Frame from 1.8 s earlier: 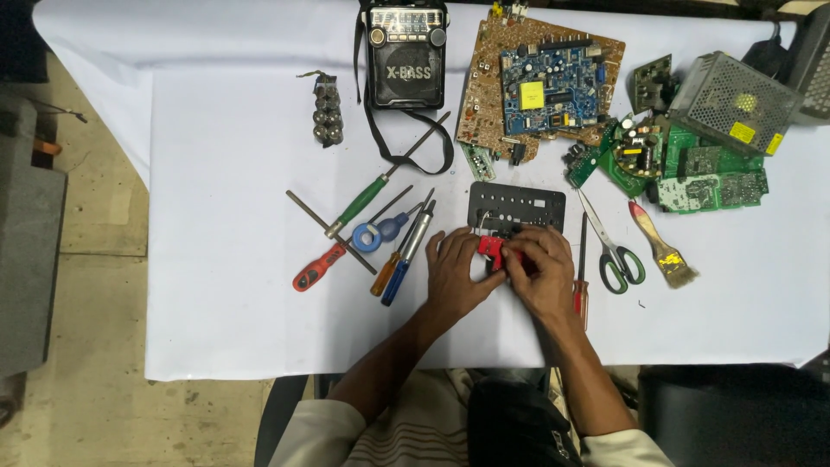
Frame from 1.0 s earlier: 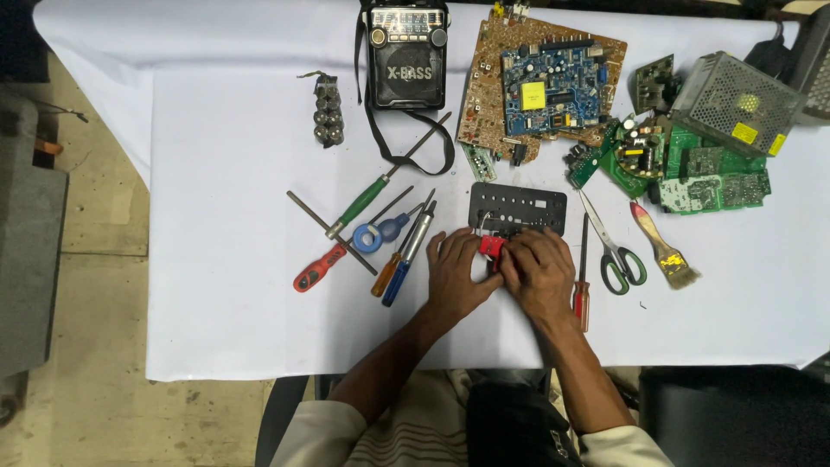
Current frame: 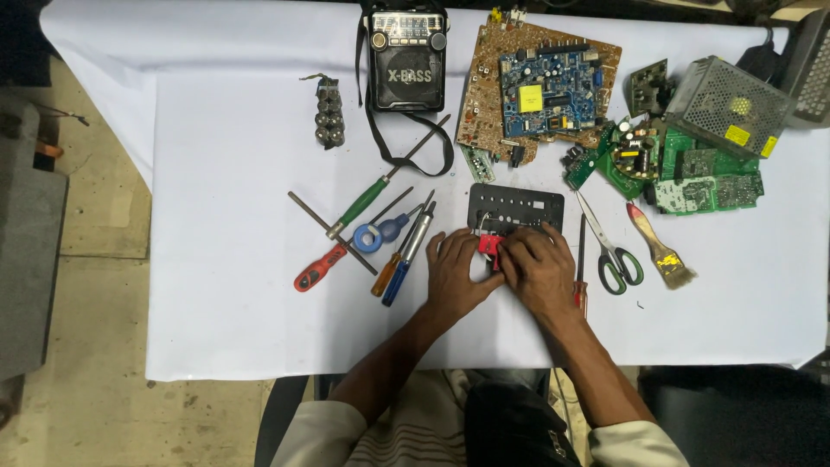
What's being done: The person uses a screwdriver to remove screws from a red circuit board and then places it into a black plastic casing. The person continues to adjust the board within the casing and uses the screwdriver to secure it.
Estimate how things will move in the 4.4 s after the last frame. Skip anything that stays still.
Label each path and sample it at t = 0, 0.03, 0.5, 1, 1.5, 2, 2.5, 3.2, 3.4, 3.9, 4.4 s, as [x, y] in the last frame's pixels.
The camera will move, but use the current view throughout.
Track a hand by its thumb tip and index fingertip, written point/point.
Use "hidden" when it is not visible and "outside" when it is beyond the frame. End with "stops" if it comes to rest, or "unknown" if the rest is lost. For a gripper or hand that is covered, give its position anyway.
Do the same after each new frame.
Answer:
red circuit board: [493, 248] [493, 248] [492, 248] [492, 246] [518, 255] stops
long red-handled screwdriver: [581, 271] [581, 271] [581, 271] [581, 271] [585, 256] [605, 275] [664, 280] [604, 258] [603, 257] [595, 259] [575, 256]
left hand: [506, 275]/[482, 246] [506, 275]/[482, 246] [506, 274]/[481, 247] [501, 272]/[481, 245] [516, 275]/[486, 247] [516, 271]/[491, 243] [499, 254]/[487, 248] stops
right hand: [499, 244]/[505, 246] [499, 244]/[504, 246] [500, 245]/[503, 246] [498, 241]/[504, 244] [565, 266]/[576, 264] [607, 309]/[620, 290] [691, 295]/[694, 277] [621, 265]/[630, 250] [619, 264]/[629, 249] [604, 266]/[618, 248] [573, 262]/[609, 240]

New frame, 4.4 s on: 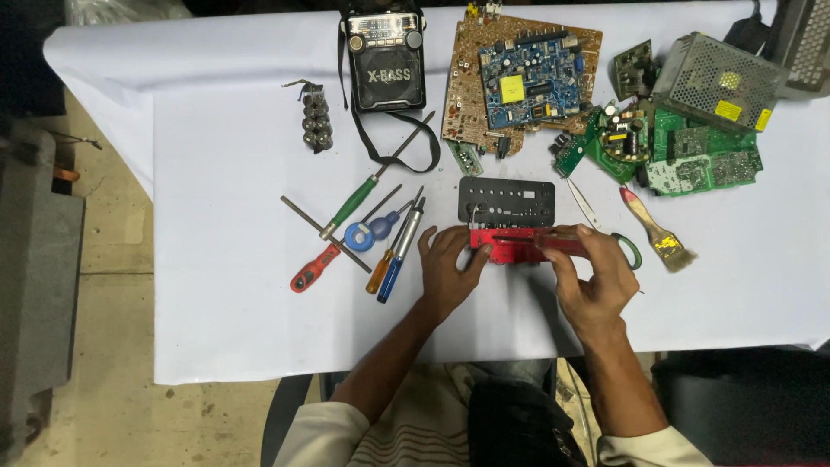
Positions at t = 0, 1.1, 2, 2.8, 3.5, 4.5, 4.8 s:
long red-handled screwdriver: [550, 243] [531, 235] [524, 226] stops
right hand: [552, 250]/[584, 225] [539, 240]/[538, 213] [535, 232]/[534, 203] [540, 224]/[540, 198] [529, 231]/[530, 207] [536, 227]/[524, 198] [534, 228]/[523, 200]

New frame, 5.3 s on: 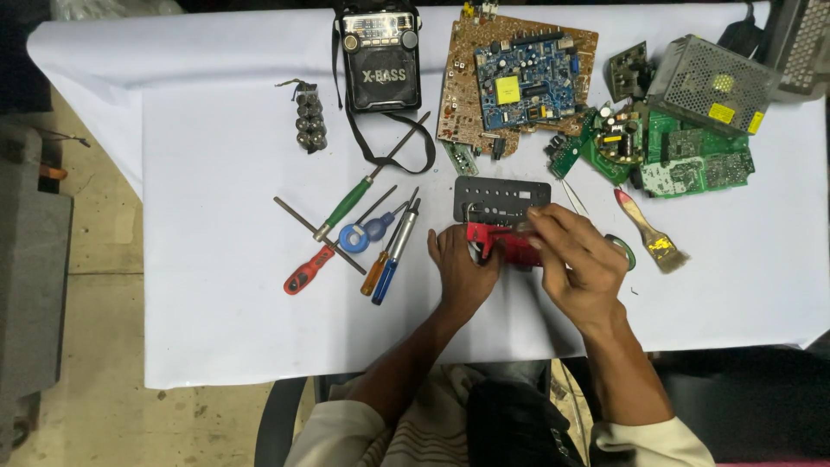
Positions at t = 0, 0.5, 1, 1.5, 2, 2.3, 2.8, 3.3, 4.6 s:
red circuit board: [504, 243] [503, 245] [503, 246] [513, 252] stops
long red-handled screwdriver: [525, 231] [517, 233] [519, 242] [683, 246] [619, 263] [631, 263] stops
left hand: [498, 248]/[477, 236] [499, 249]/[476, 236] [500, 247]/[476, 236] [502, 249]/[486, 245] [492, 245]/[492, 233] [487, 251]/[495, 239] [485, 263]/[462, 224] [514, 277]/[497, 235] [533, 279]/[520, 247]
right hand: [532, 232]/[528, 215] [526, 232]/[529, 217] [525, 232]/[531, 219] [731, 264]/[741, 265] [613, 288]/[613, 279] [531, 285]/[563, 246] [542, 270]/[556, 259] [539, 272]/[562, 267] [544, 270]/[544, 256]

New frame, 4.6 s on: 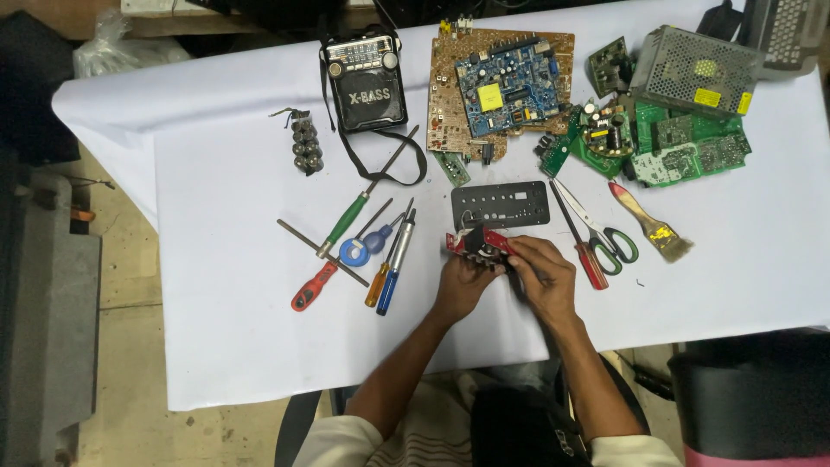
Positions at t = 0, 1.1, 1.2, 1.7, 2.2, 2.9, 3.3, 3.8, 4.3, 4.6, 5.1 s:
red circuit board: [484, 245] [489, 249] [493, 246] [493, 243] [495, 243] [496, 253] [497, 249] [484, 256] [511, 231] [504, 250] [494, 253]
black plastic casing panel: [501, 205] [501, 205] [501, 205] [501, 205] [501, 205] [494, 207] [490, 209] [479, 225] [477, 228] [476, 241] [476, 241]
left hand: [505, 269]/[492, 239] [494, 279]/[487, 238] [487, 267]/[480, 234] [478, 247]/[481, 235] [478, 248]/[482, 240] [449, 259]/[455, 204] [453, 245]/[454, 209] [439, 258]/[446, 209] [437, 265]/[446, 215] [432, 271]/[452, 220] [435, 271]/[450, 222]
right hand: [509, 258]/[507, 244] [511, 259]/[516, 243] [513, 258]/[521, 242] [517, 256]/[560, 223] [515, 254]/[550, 225] [525, 252]/[518, 239] [524, 246]/[520, 231] [508, 265]/[513, 246] [535, 243]/[543, 222] [533, 257]/[533, 241] [518, 262]/[522, 247]

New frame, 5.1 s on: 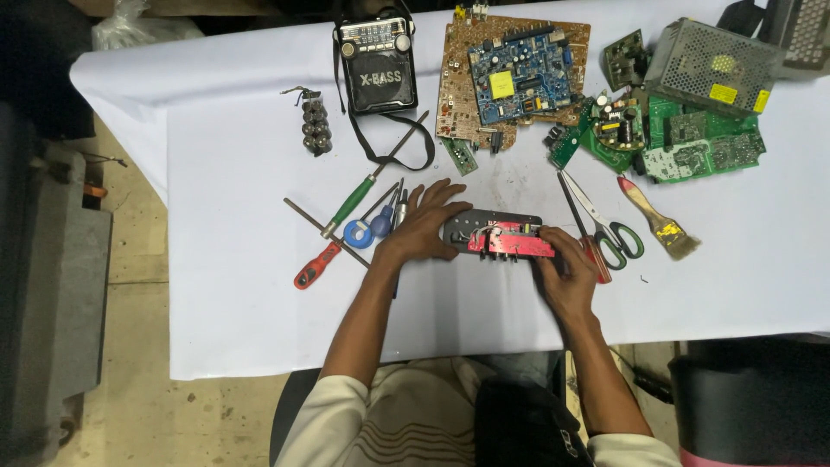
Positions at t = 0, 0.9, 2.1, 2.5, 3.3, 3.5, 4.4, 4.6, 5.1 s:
red circuit board: [512, 241] [520, 227] [518, 228] [514, 233] [515, 224] [510, 223] [506, 235] [513, 238] [504, 255]
right hand: [537, 252]/[542, 237] [547, 242]/[551, 215] [546, 243]/[551, 214] [544, 251]/[546, 226] [547, 244]/[549, 223] [541, 239]/[542, 220] [533, 255]/[538, 234] [543, 258]/[548, 243] [531, 270]/[533, 252]

